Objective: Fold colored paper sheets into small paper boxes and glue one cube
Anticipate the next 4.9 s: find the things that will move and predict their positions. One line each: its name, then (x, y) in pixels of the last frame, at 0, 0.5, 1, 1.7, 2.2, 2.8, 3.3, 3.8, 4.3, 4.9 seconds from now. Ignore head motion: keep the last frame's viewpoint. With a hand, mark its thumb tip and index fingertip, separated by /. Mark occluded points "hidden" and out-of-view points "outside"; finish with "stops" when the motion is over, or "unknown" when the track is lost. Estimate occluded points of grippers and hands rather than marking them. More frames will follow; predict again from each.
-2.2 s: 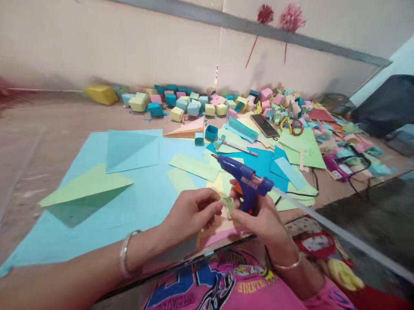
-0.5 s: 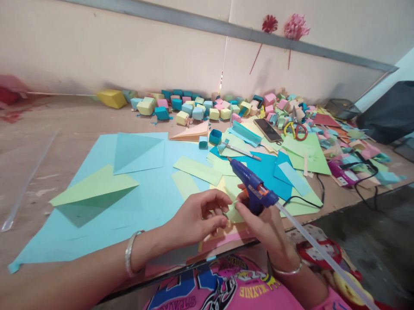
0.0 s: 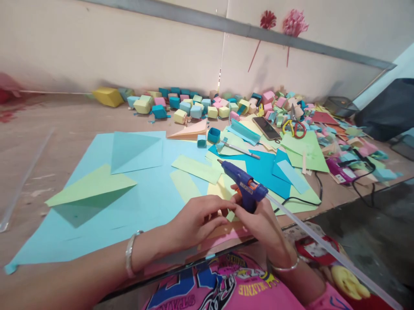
blue hot glue gun: (243, 183) (242, 184) (247, 197) (255, 216) (254, 221) (257, 221) (257, 222) (262, 221) (259, 218) (304, 159)
small green folded paper strip: (231, 213) (230, 216) (217, 189) (216, 187) (217, 189) (218, 190) (219, 192) (219, 192) (217, 190) (197, 163)
left hand: (226, 217)/(237, 209) (226, 219)/(231, 216) (215, 195)/(217, 188) (211, 191)/(215, 186) (212, 192)/(215, 188) (213, 193)/(216, 191) (214, 195)/(218, 192) (215, 195)/(218, 193) (214, 193)/(217, 190) (200, 166)/(197, 163)

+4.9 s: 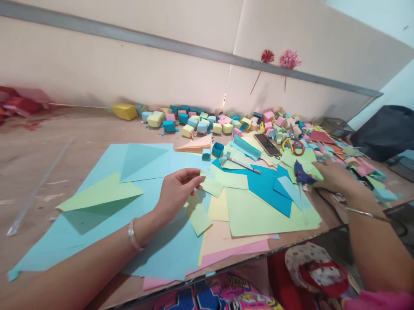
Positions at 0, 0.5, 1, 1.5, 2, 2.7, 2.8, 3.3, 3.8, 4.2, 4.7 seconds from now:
small green folded paper strip: (203, 176) (191, 169) (198, 172) (201, 175) (202, 181) (208, 183) (209, 184) stops
light blue open paper cube: (206, 154) (212, 164) (218, 176) (215, 182) (212, 184) (214, 186) (214, 185) (221, 182) (218, 184) (217, 185) (221, 182)
left hand: (206, 178)/(203, 176) (190, 172)/(191, 168) (196, 178)/(198, 167) (197, 182)/(201, 173) (199, 185)/(205, 181) (204, 190)/(210, 187) (204, 193)/(210, 187) (209, 194)/(212, 180) (207, 192)/(216, 183) (208, 194)/(217, 183) (208, 193)/(213, 183)
right hand: (305, 170)/(306, 164) (206, 149)/(206, 150) (215, 174)/(215, 171) (215, 180)/(216, 175) (214, 181)/(216, 178) (213, 182)/(216, 180) (213, 181)/(216, 179) (216, 179)/(220, 176) stops

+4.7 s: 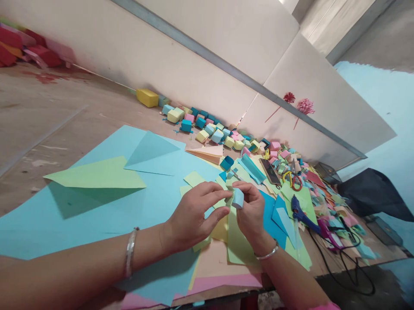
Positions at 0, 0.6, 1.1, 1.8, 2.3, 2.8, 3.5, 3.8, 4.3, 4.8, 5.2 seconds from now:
small green folded paper strip: (229, 198) (226, 199) (227, 200) (224, 202) (225, 207) (222, 205) hidden hidden hidden (209, 207) (210, 207)
light blue open paper cube: (237, 198) (235, 201) (235, 200) (233, 203) (235, 207) (232, 205) (219, 208) (216, 211) (217, 208) (220, 208) (220, 206)
left hand: (227, 207)/(233, 197) (234, 212)/(233, 187) (235, 220)/(239, 188) (234, 218)/(229, 202) (234, 223)/(222, 207) (232, 217)/(222, 204) (216, 215)/(218, 207) (216, 224)/(215, 205) (218, 211)/(219, 207) (216, 217)/(218, 207) (216, 214)/(218, 203)
right hand: (230, 195)/(236, 192) (225, 199)/(232, 194) (227, 197)/(231, 193) (226, 199)/(229, 196) (228, 203)/(228, 201) (233, 200)/(225, 197) (229, 204)/(222, 205) (226, 205)/(219, 210) (224, 205)/(221, 210) (231, 199)/(224, 197) (230, 212)/(222, 209)

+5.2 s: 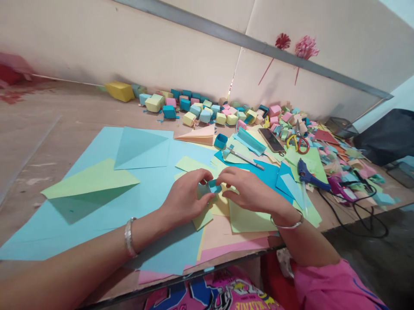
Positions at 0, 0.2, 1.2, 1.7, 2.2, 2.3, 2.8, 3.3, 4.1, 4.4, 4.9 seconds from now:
blue hot glue gun: (310, 178) (310, 178) (310, 178) (310, 178) (310, 178) (310, 178) (310, 178) (310, 178) (306, 176) (337, 167) (317, 204)
small green folded paper strip: (203, 189) (201, 182) (208, 164) (204, 156) (204, 160) (205, 158) (209, 175) (213, 193) (239, 216) (239, 216) hidden
light blue open paper cube: (214, 186) (212, 181) (216, 167) (209, 163) (207, 164) (209, 163) (205, 168) (220, 198) (229, 207) (229, 207) hidden
light blue accordion paper strip: (227, 152) (227, 152) (227, 152) (227, 152) (227, 152) (227, 152) (224, 150) (242, 175) (225, 186) (240, 168) (256, 173)
left hand: (211, 194)/(211, 184) (212, 188)/(208, 177) (210, 173)/(209, 182) (202, 167)/(206, 165) (200, 165)/(205, 167) (201, 166)/(206, 166) (204, 171)/(207, 166) (216, 199)/(217, 172) (230, 186)/(227, 187) (245, 170)/(240, 175) (258, 173)/(253, 179)
right hand: (225, 189)/(216, 188) (223, 185)/(218, 190) (220, 175)/(211, 177) (227, 169)/(216, 163) (315, 181)/(309, 173) (304, 175)/(295, 167) (226, 150)/(224, 150) (249, 167)/(250, 164) (313, 185)/(312, 175) (324, 178)/(321, 167) (310, 222)/(300, 216)

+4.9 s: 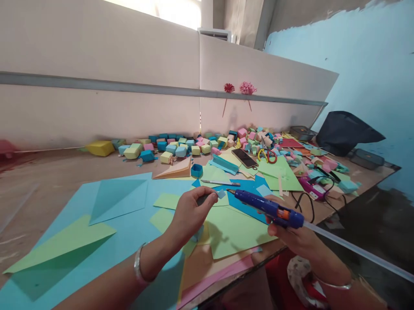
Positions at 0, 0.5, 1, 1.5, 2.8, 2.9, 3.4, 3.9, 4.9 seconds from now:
blue hot glue gun: (268, 209) (263, 214) (262, 220) (261, 218) (286, 181) stops
light blue open paper cube: hidden hidden hidden hidden hidden hidden (196, 236) (202, 219) (199, 218)
light blue accordion paper strip: (220, 195) (221, 196) (220, 198) (218, 198) (217, 191) (217, 194) (235, 208) (227, 224) hidden
left hand: (219, 195)/(219, 201) (216, 195)/(218, 200) (216, 197)/(218, 202) (216, 195)/(219, 198) (221, 193)/(214, 199) (221, 194)/(215, 200) (205, 230)/(193, 209) (197, 214)/(194, 214) (197, 218)/(193, 216)
right hand: (268, 227)/(265, 225) (260, 227)/(259, 222) (260, 233)/(258, 227) (259, 230)/(258, 227) (231, 198)/(227, 193) (217, 201)/(216, 196) (229, 191)/(230, 195) (219, 221)/(212, 221) (208, 219)/(207, 230)

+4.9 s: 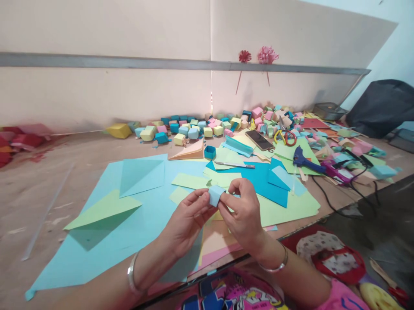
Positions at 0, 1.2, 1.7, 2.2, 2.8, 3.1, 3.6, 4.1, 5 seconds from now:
light blue open paper cube: (215, 195) (211, 191) (211, 189) (198, 174) (193, 174) (194, 175) (196, 174) (193, 176) (192, 181)
left hand: (212, 195)/(209, 194) (204, 193)/(205, 196) (202, 193)/(203, 195) (180, 183)/(191, 175) (177, 179)/(187, 175) (178, 180)/(187, 177) (180, 184)/(191, 177) (192, 184)/(188, 179) (189, 186)/(186, 169)
right hand: (223, 196)/(222, 207) (223, 206)/(209, 197) (220, 203)/(210, 199) (212, 185)/(199, 177) (201, 181)/(192, 175) (201, 181)/(193, 177) (203, 181)/(196, 178) (201, 183)/(195, 181) (204, 187)/(199, 185)

